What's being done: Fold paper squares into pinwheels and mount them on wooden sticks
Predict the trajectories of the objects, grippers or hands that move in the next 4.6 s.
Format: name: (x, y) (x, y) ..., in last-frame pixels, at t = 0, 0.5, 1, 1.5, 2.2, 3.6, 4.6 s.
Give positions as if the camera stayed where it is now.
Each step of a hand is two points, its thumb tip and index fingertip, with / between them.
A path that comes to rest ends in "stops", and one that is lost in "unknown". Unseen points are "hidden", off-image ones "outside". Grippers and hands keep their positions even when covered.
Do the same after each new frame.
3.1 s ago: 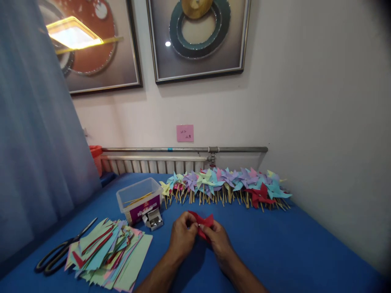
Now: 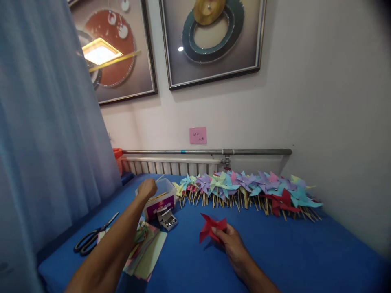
thin wooden stick: hidden (198, 209) (205, 223) (205, 227) (205, 228) (206, 230) hidden

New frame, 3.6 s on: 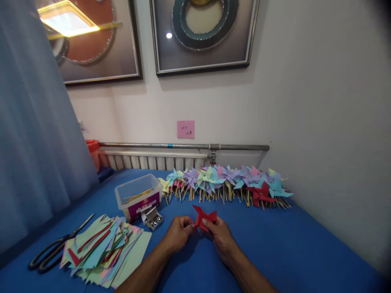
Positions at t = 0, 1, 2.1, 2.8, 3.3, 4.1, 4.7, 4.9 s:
red paper pinwheel: (204, 218) (205, 219) (206, 219) (206, 219) (210, 214) (198, 200) stops
thin wooden stick: (194, 225) hidden hidden hidden (199, 225) (193, 213) stops
left hand: (197, 225)/(193, 230) (197, 228)/(194, 233) (200, 226)/(195, 233) (200, 227)/(196, 234) (198, 229)/(194, 232) (196, 220)/(191, 223) stops
right hand: (200, 217)/(201, 217) (202, 217)/(204, 219) (202, 217)/(205, 217) (201, 217)/(204, 217) (207, 212)/(210, 212) (209, 209)/(210, 206) (208, 211)/(208, 206) (204, 214)/(204, 210)

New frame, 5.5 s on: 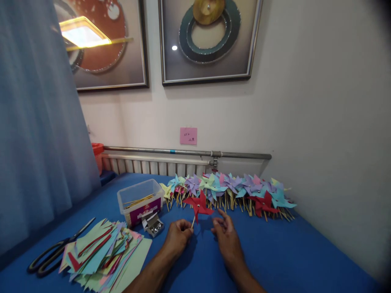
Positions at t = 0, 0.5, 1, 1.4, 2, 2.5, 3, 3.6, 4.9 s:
right hand: (214, 218)/(215, 210) (212, 219)/(213, 208) (205, 226)/(203, 215) (202, 230)/(200, 218) (214, 220)/(216, 207) (209, 223)/(208, 212) (210, 222)/(211, 211) (203, 230)/(199, 220) (206, 228)/(202, 220)

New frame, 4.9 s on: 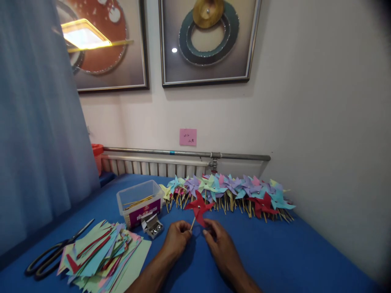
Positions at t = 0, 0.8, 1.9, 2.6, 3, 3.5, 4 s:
right hand: (205, 230)/(201, 221) (211, 223)/(209, 213) (212, 221)/(212, 210) (205, 227)/(203, 231) (199, 231)/(198, 239) (196, 233)/(197, 243) (196, 233)/(198, 244)

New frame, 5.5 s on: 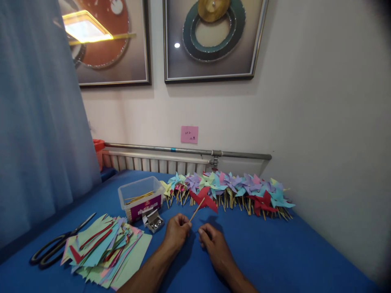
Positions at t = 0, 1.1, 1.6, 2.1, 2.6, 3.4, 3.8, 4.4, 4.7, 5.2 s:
red paper pinwheel: (204, 199) (202, 205) (204, 200) (208, 201) (208, 201) (208, 201) (210, 203) (241, 190) stops
thin wooden stick: (196, 211) (194, 212) (194, 215) (200, 212) (201, 212) (202, 221) (205, 221) (243, 202) stops
left hand: (193, 223)/(188, 224) (189, 221)/(186, 224) (192, 220)/(189, 225) (195, 218)/(194, 227) (197, 219)/(195, 229) (205, 226)/(201, 235) (205, 230)/(199, 234) (201, 239)/(201, 242) (201, 241)/(202, 245) (201, 241)/(202, 246)
right hand: (199, 228)/(200, 236) (199, 228)/(199, 237) (199, 228)/(199, 237) (199, 228)/(198, 236) (200, 227)/(199, 236) (201, 222)/(200, 229) (202, 226)/(201, 232) (244, 207)/(240, 209) stops

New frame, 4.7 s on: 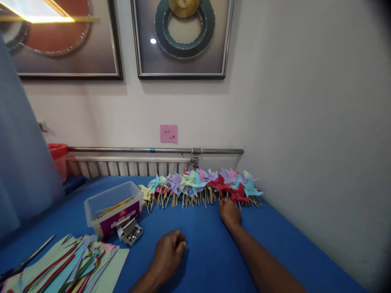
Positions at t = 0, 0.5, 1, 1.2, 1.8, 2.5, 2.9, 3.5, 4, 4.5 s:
light green paper square: hidden hidden hidden hidden hidden hidden hidden (66, 252) (170, 218) (180, 230)
left hand: (183, 243)/(184, 247) (183, 243)/(184, 248) (177, 238)/(179, 243) (170, 232)/(172, 237) (168, 233)/(171, 237) (37, 275)/(41, 268) (52, 257)/(51, 260) (53, 262)/(59, 262) (166, 214)/(167, 218) unknown
right hand: (222, 201)/(219, 202) (224, 200)/(222, 201) (177, 232)/(180, 244) (167, 248)/(171, 262) (176, 234)/(183, 252) (174, 235)/(183, 250) (174, 234)/(183, 249) (174, 234)/(183, 249) (187, 219)/(173, 228) (181, 224)/(178, 222)

